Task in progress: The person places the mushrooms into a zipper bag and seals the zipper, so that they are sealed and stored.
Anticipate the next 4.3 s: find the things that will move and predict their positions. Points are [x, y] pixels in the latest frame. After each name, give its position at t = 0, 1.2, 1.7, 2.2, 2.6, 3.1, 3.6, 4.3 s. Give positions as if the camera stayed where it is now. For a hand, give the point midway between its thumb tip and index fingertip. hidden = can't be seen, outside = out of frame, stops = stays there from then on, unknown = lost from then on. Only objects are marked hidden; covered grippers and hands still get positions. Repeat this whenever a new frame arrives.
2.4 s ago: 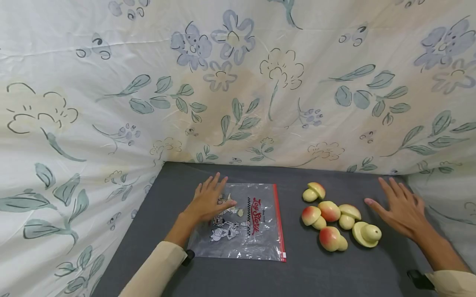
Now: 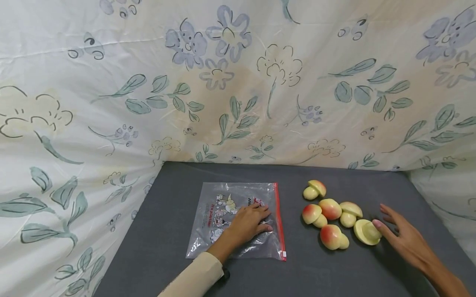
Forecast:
left hand: [274, 221] [276, 217] [273, 213] [264, 205] [258, 202] [254, 202] stops
right hand: [381, 212] [380, 218] [377, 222] [372, 226] [368, 231] [369, 232] [369, 229] [367, 228]

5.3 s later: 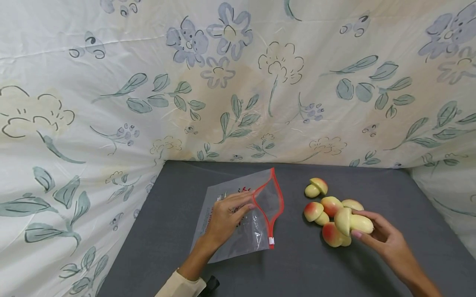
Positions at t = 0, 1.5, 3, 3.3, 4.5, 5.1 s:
yellow toy mushroom with reddish cap: [353, 223] [307, 216] [277, 211] [276, 210] hidden hidden
left hand: [256, 202] [259, 207] [264, 210] [262, 209] [258, 206] [259, 207]
right hand: [357, 223] [311, 216] [280, 211] [279, 210] [302, 214] [330, 214]

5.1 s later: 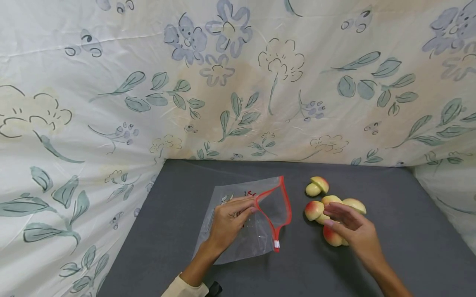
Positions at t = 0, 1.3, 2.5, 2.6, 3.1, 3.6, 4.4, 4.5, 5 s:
yellow toy mushroom with reddish cap: [354, 206] [354, 206] [353, 210] [353, 210] [354, 212] [357, 212] [349, 209] [347, 209] [335, 211]
right hand: [330, 213] [363, 206] [358, 206] [358, 206] [360, 208] [364, 208] [357, 206] [354, 206] [342, 209]

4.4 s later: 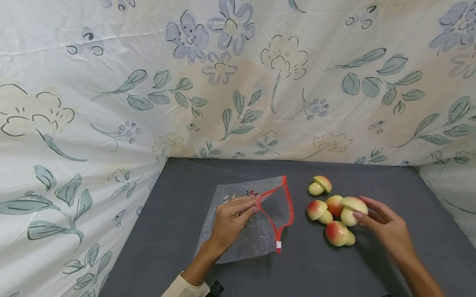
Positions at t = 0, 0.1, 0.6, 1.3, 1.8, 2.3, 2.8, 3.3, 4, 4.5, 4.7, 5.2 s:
yellow toy mushroom with reddish cap: [353, 210] [351, 210] [338, 212] [318, 213] [305, 212] [295, 212] [289, 210] [283, 210] hidden hidden hidden hidden
right hand: [360, 206] [358, 206] [345, 209] [326, 208] [313, 207] [302, 207] [297, 205] [291, 205] [291, 209] [298, 212] [305, 212] [322, 215]

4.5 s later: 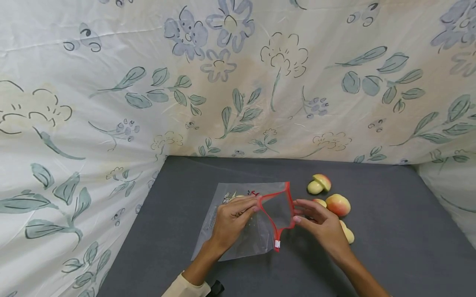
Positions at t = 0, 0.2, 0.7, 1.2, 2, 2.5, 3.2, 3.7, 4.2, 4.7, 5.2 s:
yellow toy mushroom with reddish cap: [344, 233] [344, 233] [344, 233] [344, 233] [344, 233] [344, 233] [338, 229] [337, 230] [337, 226] [330, 219] [320, 215]
right hand: [297, 210] [304, 210] [322, 213] [337, 216] [348, 220] [348, 224] [340, 229] [339, 229] [339, 226] [335, 218] [327, 215]

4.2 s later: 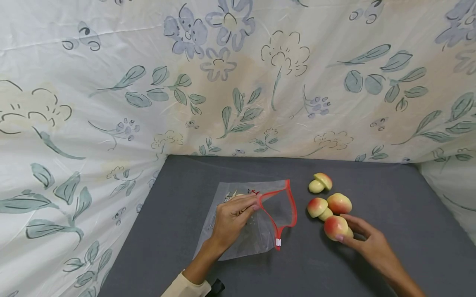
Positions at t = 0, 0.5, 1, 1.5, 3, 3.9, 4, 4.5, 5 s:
yellow toy mushroom with reddish cap: [338, 229] [331, 222] [321, 218] [311, 216] [288, 211] [252, 220] stops
right hand: [340, 225] [337, 218] [328, 215] [316, 212] [293, 209] [294, 211] [295, 211] [305, 211] [317, 210]

